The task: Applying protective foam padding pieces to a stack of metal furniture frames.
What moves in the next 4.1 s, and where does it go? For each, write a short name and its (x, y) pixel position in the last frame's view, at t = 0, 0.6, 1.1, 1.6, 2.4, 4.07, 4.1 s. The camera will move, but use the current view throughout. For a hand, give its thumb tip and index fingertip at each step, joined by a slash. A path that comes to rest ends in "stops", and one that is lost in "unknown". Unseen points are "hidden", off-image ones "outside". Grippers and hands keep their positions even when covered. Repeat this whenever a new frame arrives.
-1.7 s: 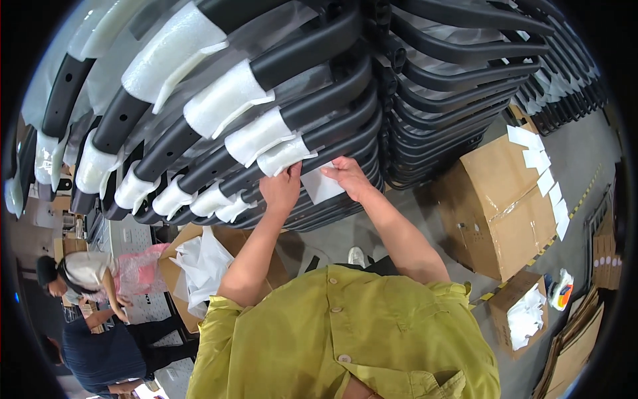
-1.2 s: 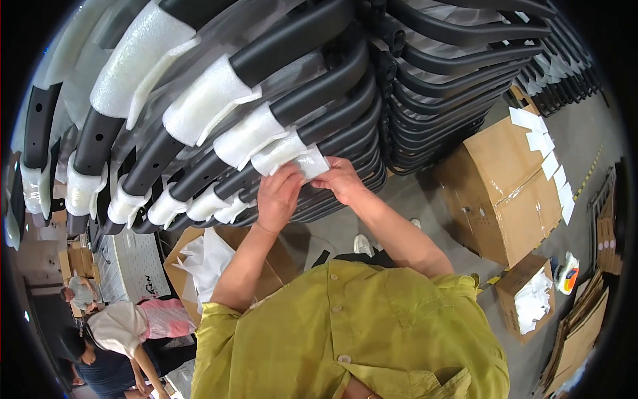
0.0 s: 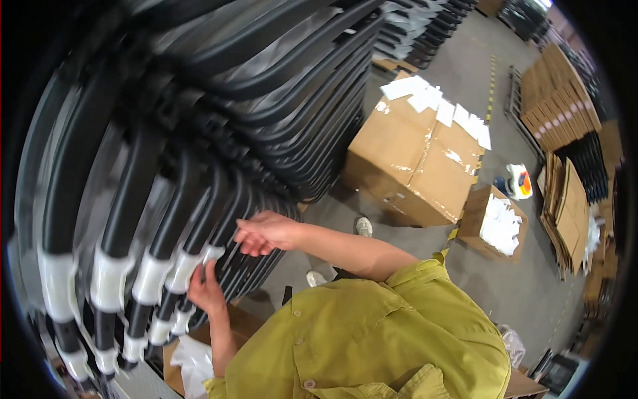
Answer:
white foam padding piece: (212, 253) hidden hidden (206, 265) stops
white foam padding piece: (398, 89) (393, 88) (418, 102) (271, 266) (210, 307) (196, 307) (197, 307)
left hand: (209, 262)/(200, 262) (172, 308)/(166, 308) (188, 313)/(182, 312) (209, 320)/(203, 308) (200, 305)/(194, 299) (208, 305)/(199, 309) (208, 304)/(199, 308)
right hand: (242, 221)/(243, 240) (394, 95)/(389, 87) (407, 95)/(405, 94) (287, 252)/(287, 251) (226, 310)/(224, 307) (216, 306)/(220, 313) (217, 307)/(221, 314)

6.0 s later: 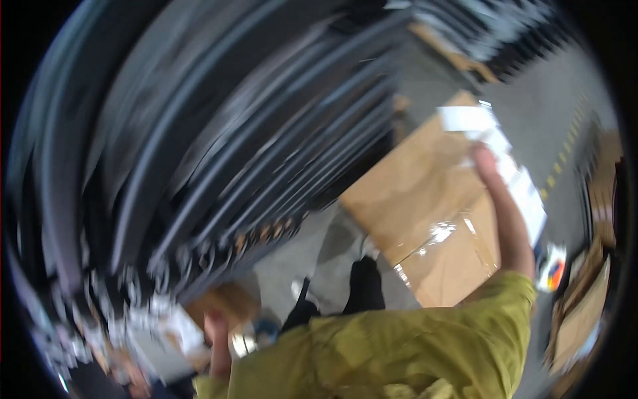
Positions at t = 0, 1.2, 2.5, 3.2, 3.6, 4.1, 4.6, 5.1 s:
white foam padding piece: (485, 150) (178, 312) (160, 321) (170, 317) (155, 341) (139, 358) (137, 369) (139, 369)
left hand: (218, 312)/(218, 312) (184, 291)/(185, 286) (193, 299)/(185, 293) (180, 306)/(173, 296) (160, 337)/(165, 328) (159, 343)/(164, 333) (162, 351)/(169, 342) (162, 353)/(168, 345)
right hand: (472, 153)/(472, 152) (203, 297)/(201, 292) (170, 305)/(173, 310) (213, 296)/(218, 306) (201, 309)/(201, 310) (174, 322)/(174, 318) (180, 319)/(186, 314) (178, 322)/(181, 319)

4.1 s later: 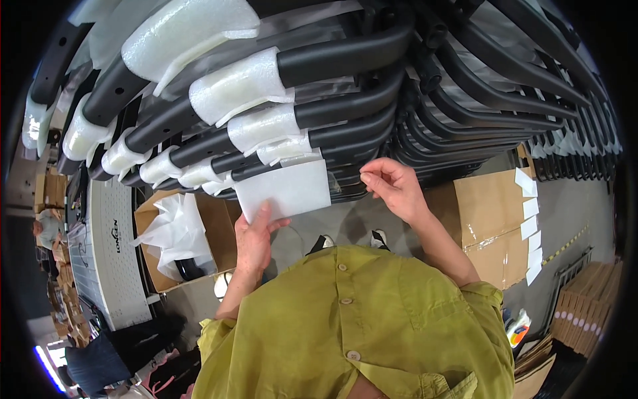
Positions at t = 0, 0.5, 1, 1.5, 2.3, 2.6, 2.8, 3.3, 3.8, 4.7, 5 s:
white foam padding piece: (284, 192) (291, 202) (278, 207) (283, 218) (332, 213) (316, 191) (308, 184) (310, 179) (312, 172) (318, 170) (316, 168)
left hand: (265, 203)/(272, 197) (277, 214)/(281, 210) (266, 219)/(272, 213) (258, 220)/(265, 214) (308, 215)/(302, 208) (281, 184)/(275, 170) (286, 169)/(283, 155) (285, 167)/(282, 163) (290, 182)/(290, 179) (304, 172)/(299, 159) (301, 173)/(296, 159)
right hand: (365, 179)/(362, 176) (338, 187)/(341, 187) (341, 186)/(340, 186) (349, 208)/(346, 209) (348, 218)/(336, 211) (326, 199)/(324, 192) (316, 183)/(314, 176) (312, 187)/(311, 183) (304, 176)/(304, 170) (305, 182)/(303, 181) (301, 176)/(301, 181)

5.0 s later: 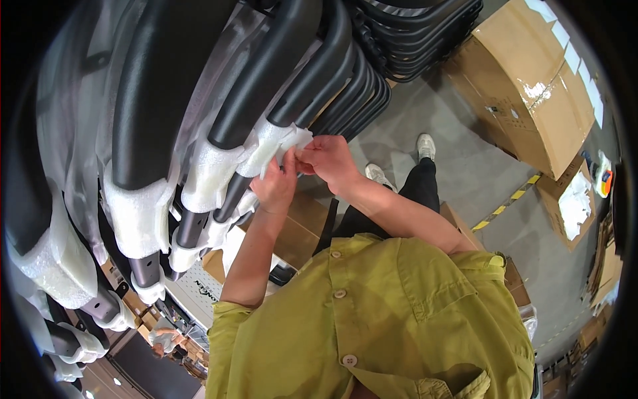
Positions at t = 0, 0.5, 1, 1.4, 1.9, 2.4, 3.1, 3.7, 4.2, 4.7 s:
left hand: (293, 147)/(273, 138) (296, 160)/(280, 138) (300, 147)/(282, 136) (297, 139)/(278, 134) (291, 163)/(285, 152) (547, 198)/(566, 173) unknown
right hand: (295, 151)/(299, 156) (298, 144)/(296, 145) (317, 145)/(309, 145) (323, 154)/(320, 155) (431, 174)/(351, 165) (596, 191)/(485, 107) unknown

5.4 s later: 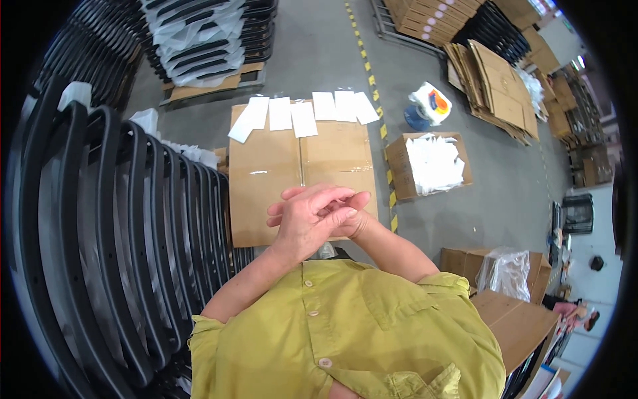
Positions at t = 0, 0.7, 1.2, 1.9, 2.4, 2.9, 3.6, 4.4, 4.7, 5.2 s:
small scrap of clear tape: hidden hidden hidden hidden hidden (332, 188) (342, 198) (311, 180) hidden hidden
left hand: (347, 213)/(349, 193) (380, 222)/(379, 212) (387, 190)/(387, 174) (359, 180)/(358, 175) (339, 180)/(336, 175) (324, 192)/(323, 185) (333, 207)/(331, 201) (315, 195)/(316, 192) (348, 182)/(348, 181) (391, 168)/(390, 168)
right hand: (376, 194)/(291, 187) (398, 204)/(316, 184) (406, 172)/(347, 162) (364, 167)/(345, 163) (349, 166)/(323, 168) (351, 168)/(343, 173) (353, 178)/(356, 202) (403, 175)/(404, 188) (442, 167)/(441, 168) (495, 191)/(492, 189)

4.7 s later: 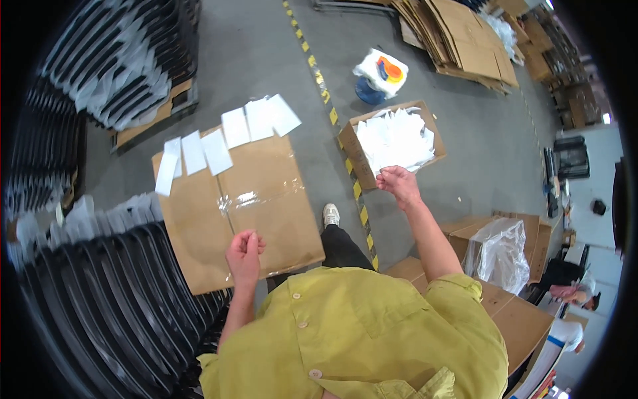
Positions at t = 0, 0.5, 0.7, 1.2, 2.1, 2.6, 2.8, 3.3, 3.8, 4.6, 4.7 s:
small scrap of clear tape: hidden hidden hidden hidden (523, 188) (522, 190) (528, 194) (538, 252) (524, 273) (542, 272) (545, 269)
left hand: (255, 236)/(256, 232) (302, 206)/(303, 204) (316, 213)/(316, 212) (350, 199)/(350, 199) (525, 185)/(522, 188) (522, 188)/(520, 191) (528, 192)/(526, 196) (539, 249)/(538, 249) (526, 272)/(523, 270) (544, 270)/(541, 270) (547, 266)/(544, 268)
right hand: (385, 171)/(383, 172) (462, 189)/(458, 187) (474, 220)/(471, 219) (500, 207)/(496, 204) (530, 200)/(526, 182) (520, 204)/(524, 189) (519, 215)/(526, 203) (515, 255)/(514, 251) (510, 277)/(507, 276) (545, 279)/(543, 279) (545, 284)/(543, 283)

